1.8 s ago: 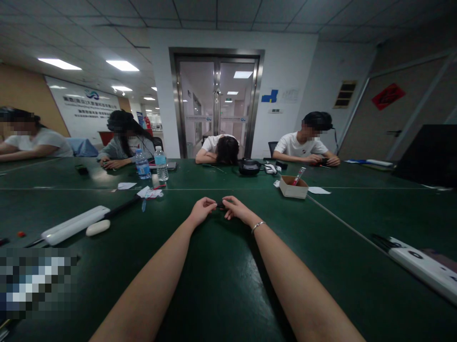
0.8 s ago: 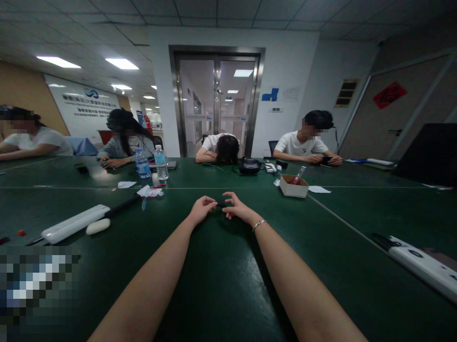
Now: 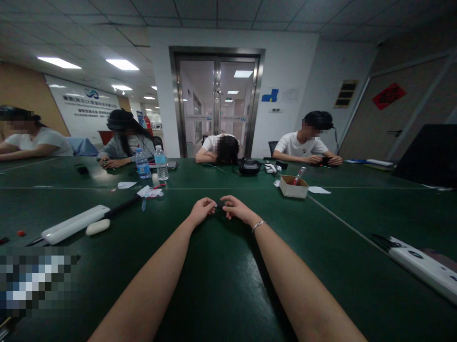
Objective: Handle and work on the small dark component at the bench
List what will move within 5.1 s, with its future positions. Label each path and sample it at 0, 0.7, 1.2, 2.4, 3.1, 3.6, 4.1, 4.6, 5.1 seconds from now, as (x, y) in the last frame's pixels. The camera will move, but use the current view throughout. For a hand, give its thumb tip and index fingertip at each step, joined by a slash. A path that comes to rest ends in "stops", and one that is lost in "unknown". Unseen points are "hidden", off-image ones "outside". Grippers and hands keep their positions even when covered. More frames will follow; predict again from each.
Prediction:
left hand: (217, 203)/(215, 205) (218, 205)/(217, 210) (219, 207)/(218, 205) (217, 205)/(218, 203) (218, 206)/(217, 206) (220, 209)/(218, 208) (219, 208)/(218, 211) (219, 203)/(217, 213) (218, 201)/(215, 215)

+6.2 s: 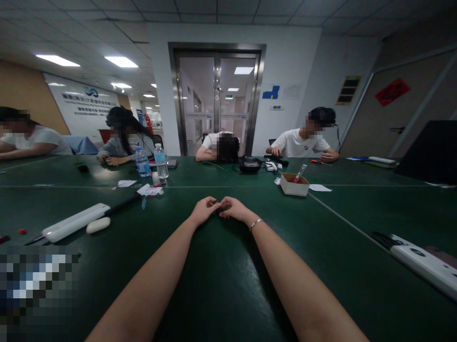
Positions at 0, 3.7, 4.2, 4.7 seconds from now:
small dark component: (221, 206) (217, 203) (215, 203) (214, 200)
left hand: (221, 205)/(218, 205) (220, 204)/(220, 204) (215, 200)/(216, 202) (207, 197)/(212, 195)

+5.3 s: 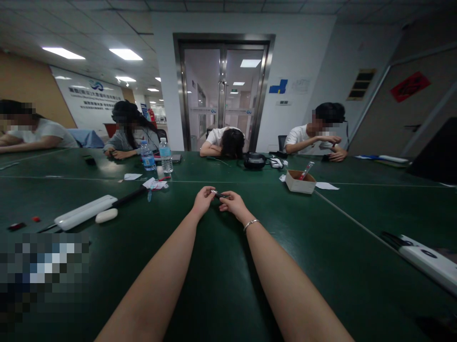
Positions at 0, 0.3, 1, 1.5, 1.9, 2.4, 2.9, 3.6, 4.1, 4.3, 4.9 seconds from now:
left hand: (215, 192)/(215, 189) (218, 194)/(216, 192) (219, 195)/(217, 202) (220, 198)/(218, 195) stops

